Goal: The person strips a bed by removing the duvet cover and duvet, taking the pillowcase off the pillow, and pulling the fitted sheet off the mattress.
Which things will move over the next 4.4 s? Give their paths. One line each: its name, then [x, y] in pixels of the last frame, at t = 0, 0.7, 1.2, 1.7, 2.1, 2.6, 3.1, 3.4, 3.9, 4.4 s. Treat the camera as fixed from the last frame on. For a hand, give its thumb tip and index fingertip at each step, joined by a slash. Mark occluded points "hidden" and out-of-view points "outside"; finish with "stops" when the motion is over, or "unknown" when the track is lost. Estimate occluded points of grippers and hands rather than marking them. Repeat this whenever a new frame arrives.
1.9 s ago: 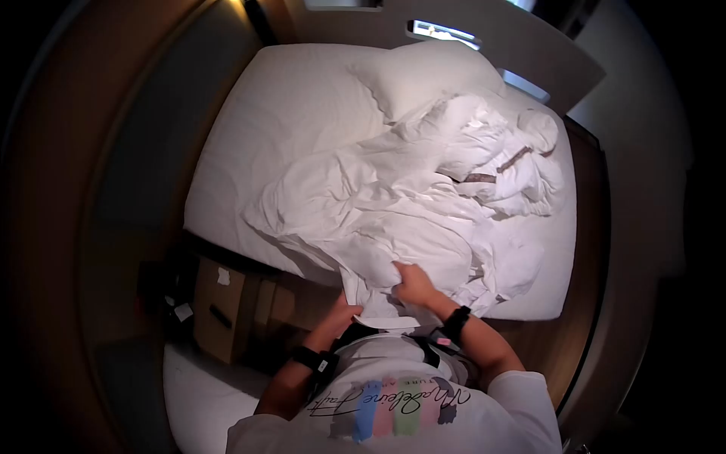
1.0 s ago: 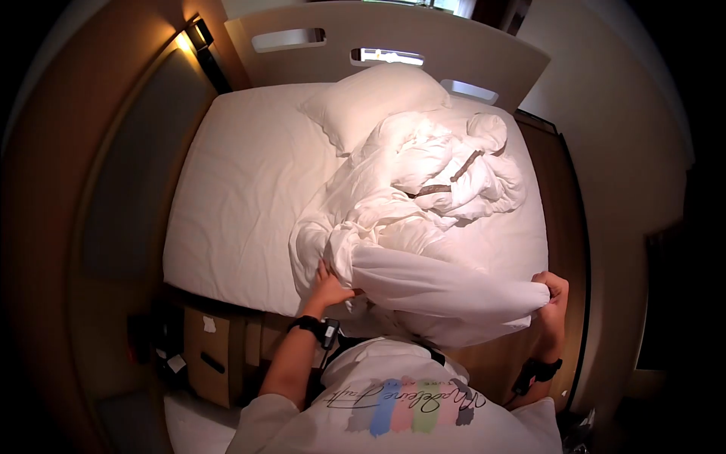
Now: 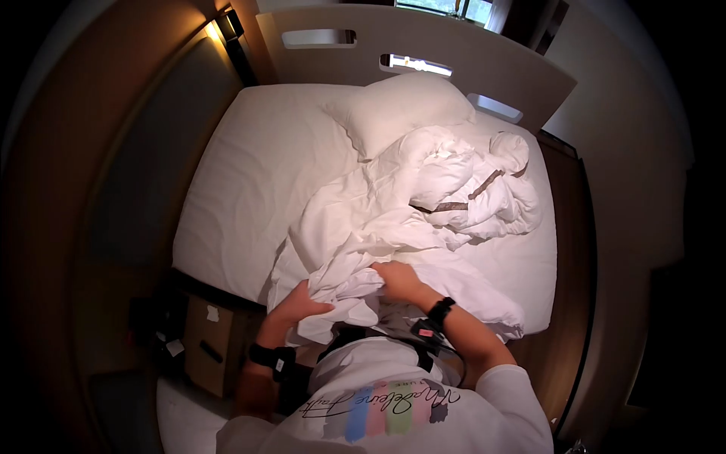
white duvet cover with brown stripe: [391, 233] [430, 260] [429, 246] [441, 241] [477, 268] [583, 174] [499, 229] [401, 270] [427, 269] [370, 248]
left hand: [332, 305]/[333, 278] [265, 239]/[262, 234] [338, 285]/[336, 267] [394, 244]/[380, 218] [442, 200]/[433, 192] unknown
right hand: [382, 288]/[375, 271] [582, 316]/[582, 309] [422, 305]/[428, 283] [430, 323]/[427, 316] [468, 402]/[466, 392] unknown

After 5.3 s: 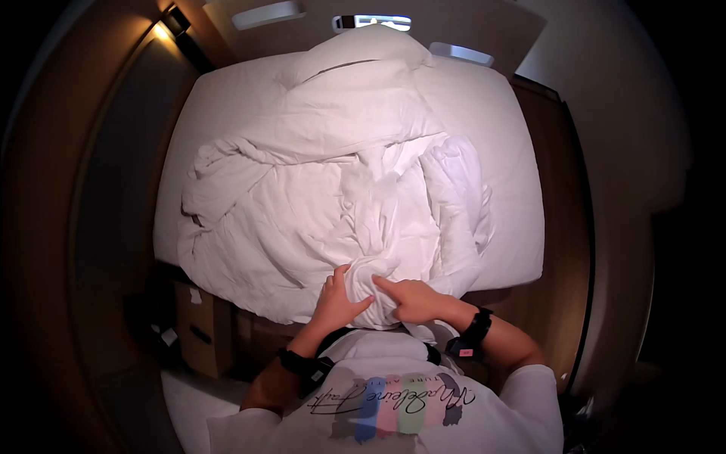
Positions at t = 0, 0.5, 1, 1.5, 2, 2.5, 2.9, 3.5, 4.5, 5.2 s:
white duvet cover with brown stripe: [340, 204] [364, 242] [371, 227] [337, 228] [319, 229] [314, 224] [300, 214] [413, 220] [512, 205] [421, 155]
left hand: [369, 299]/[347, 266] [262, 346]/[253, 333] [369, 310]/[372, 290] [329, 318]/[336, 313] [310, 303]/[316, 307] [249, 280]/[257, 277] [134, 242]/[141, 238] [249, 239]/[243, 239] [274, 118]/[273, 122] [361, 237]/[352, 190]
right hand: [400, 311]/[378, 278] [539, 281]/[502, 281] [450, 284]/[430, 285] unknown

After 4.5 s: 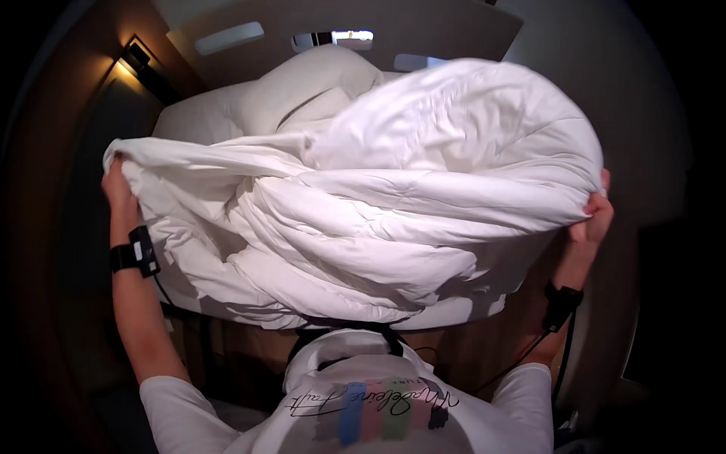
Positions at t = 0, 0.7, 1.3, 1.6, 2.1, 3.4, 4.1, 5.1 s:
white duvet cover with brown stripe: [340, 221] [277, 164] [283, 154] [293, 150] [292, 170] [280, 190] [258, 210] [223, 218]
left hand: [119, 151]/[127, 153] [193, 262]/[197, 211] [210, 152]/[213, 141] [213, 164]/[221, 160] [235, 174]/[240, 178] [199, 231]/[194, 180] [208, 300]/[213, 287] [190, 327]/[208, 308]
right hand: [587, 206]/[596, 167] [414, 184]/[422, 163] [356, 226]/[336, 203] [387, 248]/[361, 241] [340, 184]/[342, 161] [347, 196]/[336, 181] [248, 300]/[245, 277] [255, 332]/[261, 304]

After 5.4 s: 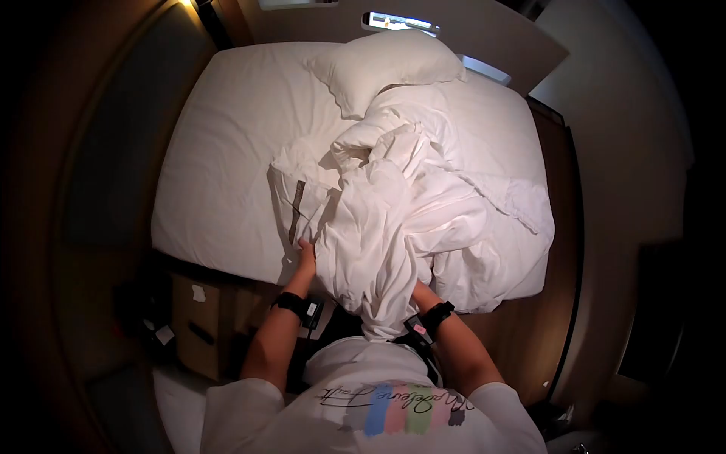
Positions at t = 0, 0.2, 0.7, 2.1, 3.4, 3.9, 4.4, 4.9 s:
white duvet cover with brown stripe: [391, 221] [392, 221] [388, 221] [391, 233] [286, 273] [369, 215] [402, 222] [291, 206]
white quilted duvet: hidden hidden hidden hidden [554, 257] [545, 236] [580, 241] [544, 194]
left hand: [312, 244]/[320, 246] [305, 245]/[312, 250] [193, 171]/[191, 176] [334, 280]/[330, 282] [64, 183]/[63, 173] [335, 276]/[348, 244] [189, 207]/[189, 199] [89, 231]/[87, 229]
right hand: [394, 298]/[392, 277] [395, 314]/[396, 293] [542, 298]/[544, 276] [461, 314]/[465, 292] [627, 249]/[627, 248] [573, 219]/[570, 210] [636, 227]/[634, 210] [688, 197]/[688, 195]

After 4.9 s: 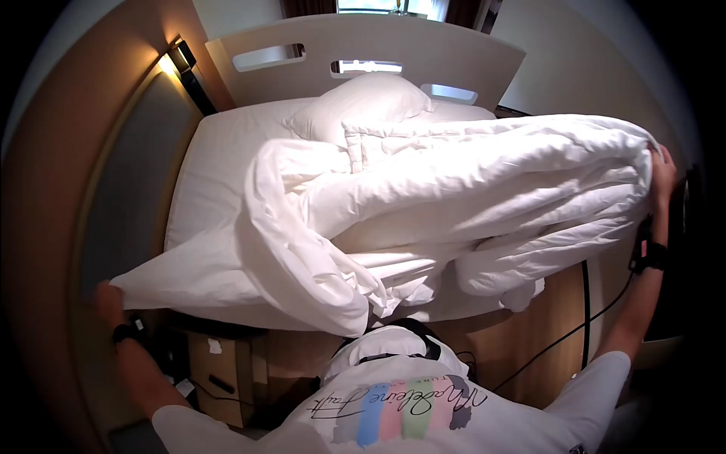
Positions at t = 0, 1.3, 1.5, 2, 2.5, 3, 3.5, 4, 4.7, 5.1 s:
white duvet cover with brown stripe: [289, 255] [349, 285] [361, 290] [366, 254] [363, 247] [360, 258] [375, 262] [369, 257] [350, 276] [361, 266]
white quilted duvet: [510, 199] [438, 216] [460, 187] [476, 177] [469, 186] [509, 192] [489, 194] [497, 198] [484, 201] [474, 196]
left hand: [109, 286]/[107, 285] [393, 311]/[399, 304] [325, 331]/[329, 321] [337, 300]/[336, 278] [419, 270]/[430, 254] [236, 292]/[237, 286] [323, 308]/[320, 292] [433, 286]/[439, 249] [324, 330]/[316, 328] [351, 335]/[347, 326]
right hand: [651, 145]/[652, 143] [453, 213]/[447, 208] [513, 122]/[503, 115] [471, 196]/[465, 179] [455, 250]/[453, 239] [593, 154]/[588, 148] [468, 234]/[460, 209] [472, 243]/[465, 240] [587, 142]/[582, 138] [450, 258]/[440, 241]

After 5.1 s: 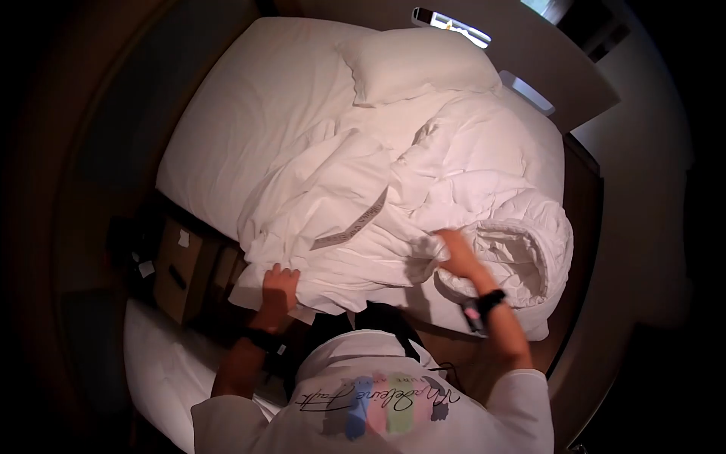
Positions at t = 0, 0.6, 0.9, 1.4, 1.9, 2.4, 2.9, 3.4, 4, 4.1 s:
white duvet cover with brown stripe: [335, 221] [318, 223] [326, 220] [309, 220] [316, 242] [297, 228] [359, 231] [370, 230] [332, 237] [332, 236]
white quilted duvet: [493, 210] [485, 215] [500, 215] [445, 243] stops
left hand: [294, 288]/[294, 278] [239, 273]/[242, 262] [260, 263]/[266, 254] [278, 294]/[280, 286] [265, 297]/[259, 298] [190, 198]/[199, 187] [345, 237]/[352, 208] [321, 250]/[328, 239] [352, 343]/[358, 335] [335, 331]/[342, 323]
right hand: [437, 261]/[434, 237] [558, 214]/[556, 205] [567, 248]/[580, 243] [313, 310]/[301, 266] [370, 252]/[361, 240] [412, 249]/[396, 246] [402, 274]/[387, 267] [420, 276]/[406, 269] [369, 282]/[357, 274] [364, 282]/[352, 275]

